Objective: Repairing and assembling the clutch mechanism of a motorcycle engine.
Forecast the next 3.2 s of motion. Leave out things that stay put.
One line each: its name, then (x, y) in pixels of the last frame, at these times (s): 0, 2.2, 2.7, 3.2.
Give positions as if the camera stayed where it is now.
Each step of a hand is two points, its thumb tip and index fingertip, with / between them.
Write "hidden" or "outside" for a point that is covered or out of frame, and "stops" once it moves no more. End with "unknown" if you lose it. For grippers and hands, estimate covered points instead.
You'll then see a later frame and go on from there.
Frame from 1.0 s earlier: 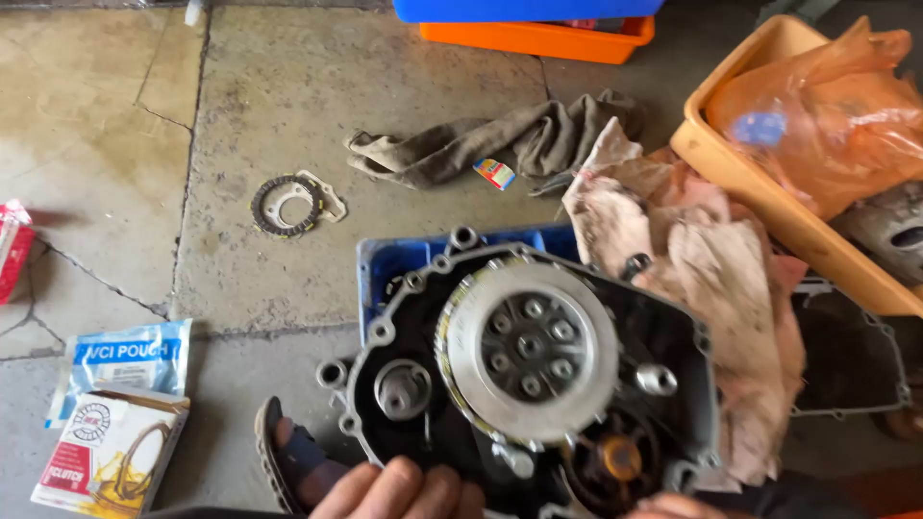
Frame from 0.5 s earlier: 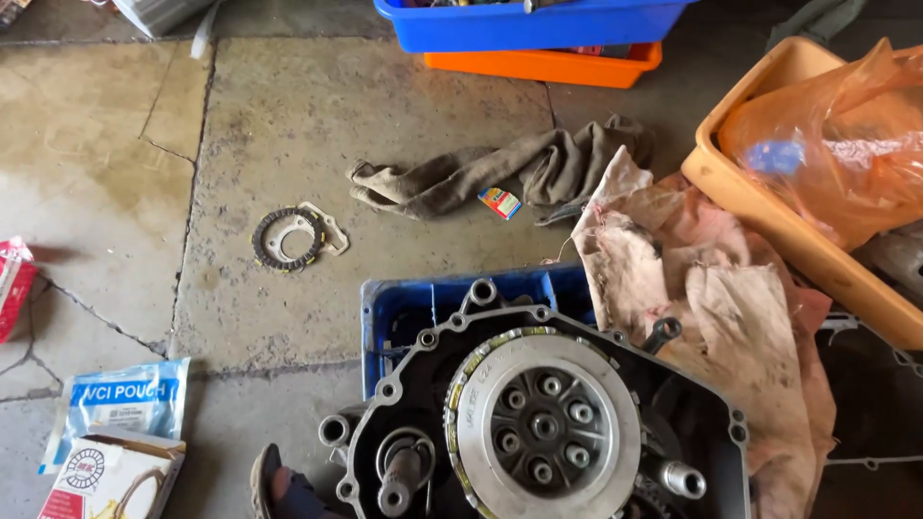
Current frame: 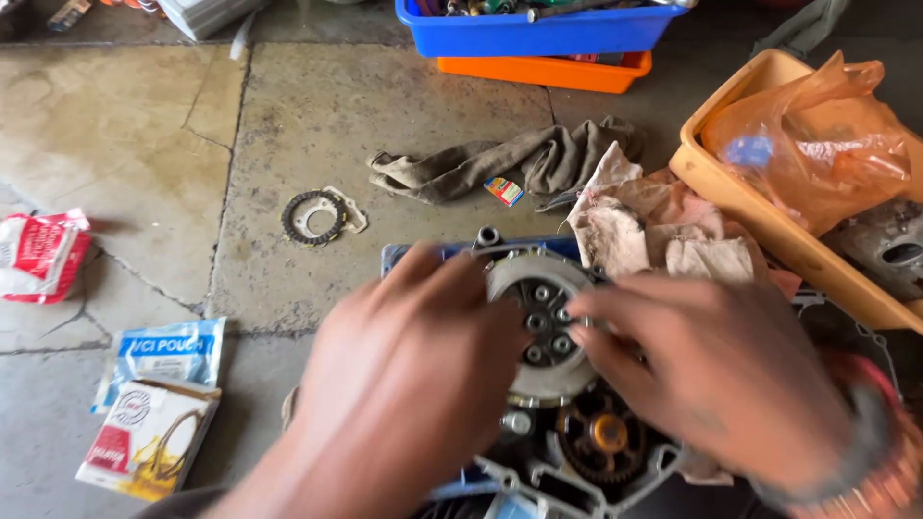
right hand: (566, 320)/(575, 299) outside outside outside

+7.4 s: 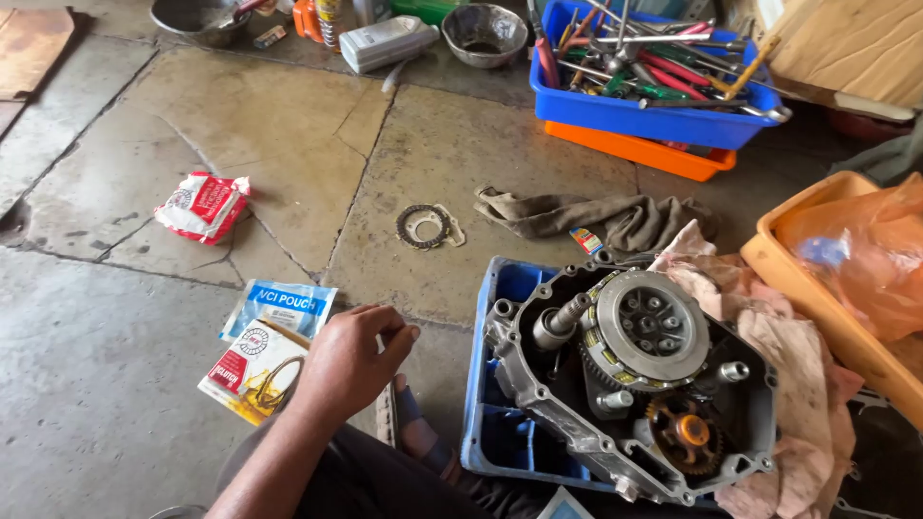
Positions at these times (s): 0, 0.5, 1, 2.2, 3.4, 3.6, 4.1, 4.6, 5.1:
small silver clutch nut: hidden hidden hidden (775, 340) (650, 314) stops

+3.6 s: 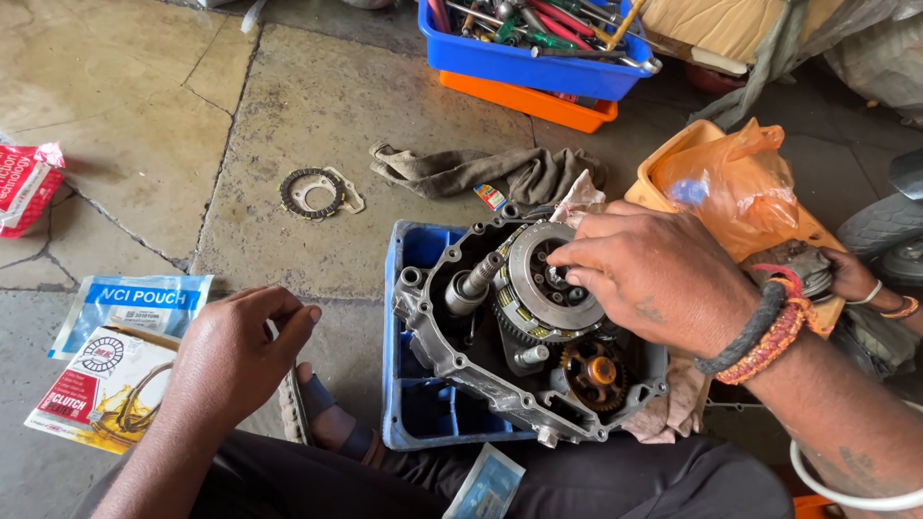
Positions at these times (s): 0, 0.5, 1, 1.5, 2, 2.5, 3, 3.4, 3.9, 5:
left hand: (314, 318)/(298, 323) (313, 317)/(296, 322) (312, 318)/(297, 323) (312, 321)/(295, 324) (311, 320)/(294, 323) (312, 320)/(294, 324) (313, 321)/(295, 325) (386, 299)/(368, 279) (540, 335)/(531, 264) (546, 345)/(539, 270)
right hand: (578, 279)/(562, 265) (570, 284)/(572, 266) (567, 286)/(560, 266) (587, 265)/(559, 251) (605, 265)/(558, 242) (600, 263)/(555, 240) (559, 285)/(557, 268) (561, 277)/(555, 249) (563, 278)/(563, 240) (563, 268)/(569, 235)

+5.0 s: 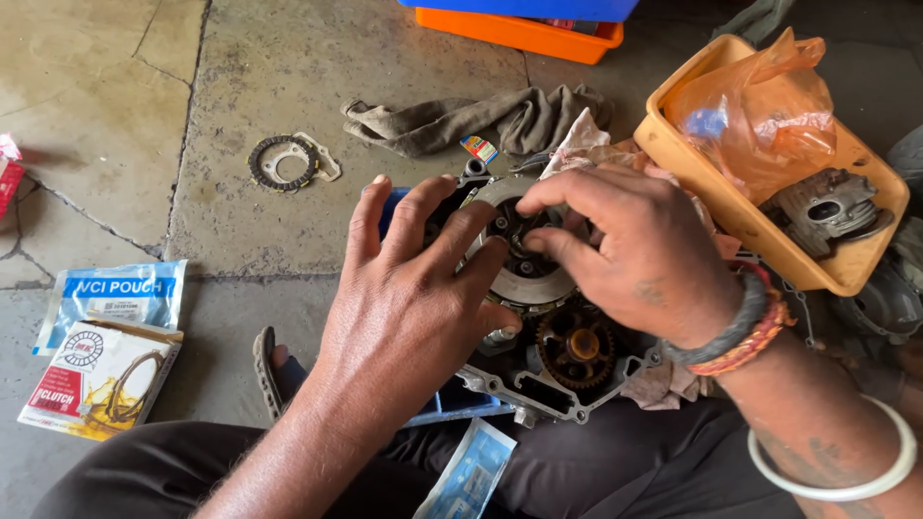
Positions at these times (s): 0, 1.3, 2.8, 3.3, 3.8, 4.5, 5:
small silver clutch nut: (526, 228) (532, 245) (533, 248) (525, 247) stops
left hand: (511, 332)/(497, 249) (527, 344)/(501, 263) (537, 329)/(501, 263) (532, 327)/(500, 262) stops
right hand: (525, 244)/(528, 206) (525, 262)/(547, 255) (544, 247)/(537, 228) (548, 245)/(529, 236) (537, 245)/(534, 221) (530, 265)/(530, 238) (538, 260)/(524, 239)

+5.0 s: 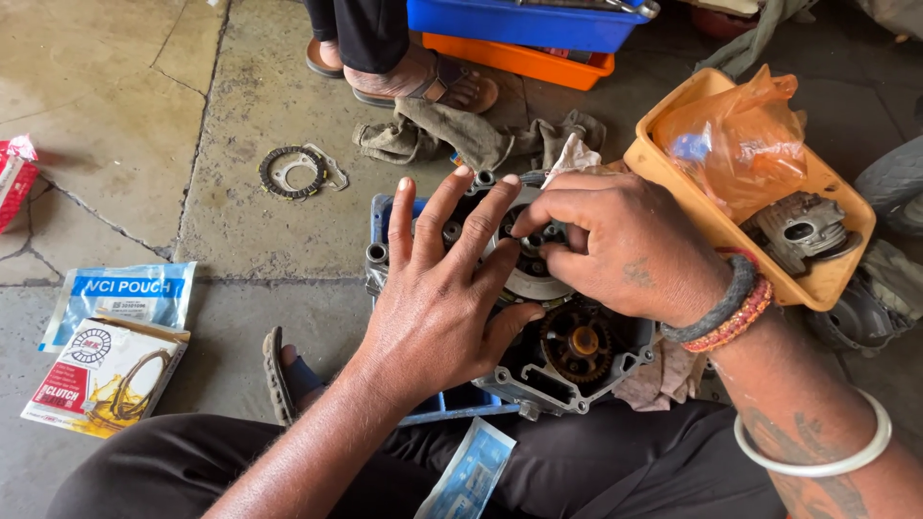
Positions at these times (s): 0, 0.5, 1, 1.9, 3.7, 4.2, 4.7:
right hand: (545, 251)/(533, 231) (549, 220)/(534, 201) (582, 210)/(544, 202) (585, 213)/(553, 207) (565, 241)/(558, 237) (496, 239)/(510, 227) (516, 251)/(537, 249)

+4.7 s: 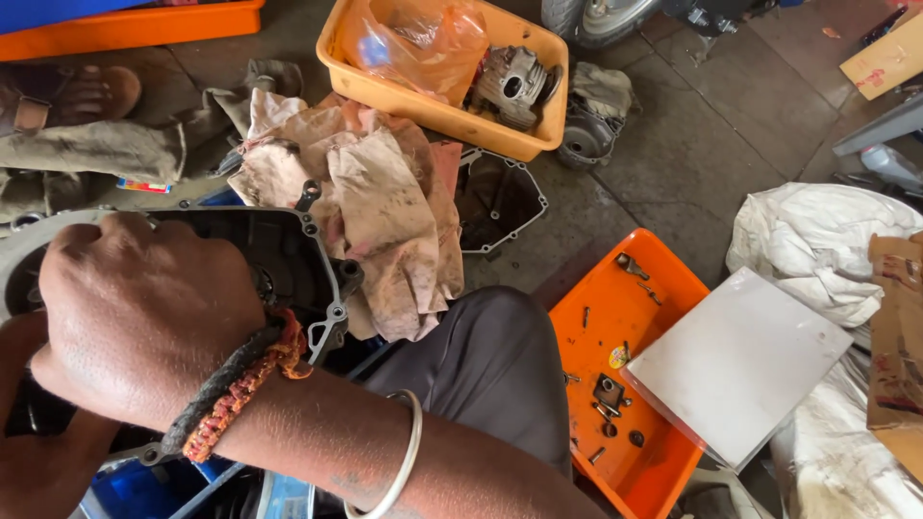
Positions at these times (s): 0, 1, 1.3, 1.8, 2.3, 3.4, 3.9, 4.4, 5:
right hand: (78, 322)/(113, 303) (145, 299)/(91, 317) (63, 310)/(81, 280) (83, 296)/(82, 273) (100, 298)/(68, 302) (133, 230)/(64, 247) (122, 249)/(54, 245) (98, 307)/(92, 278) (82, 304)/(99, 282)

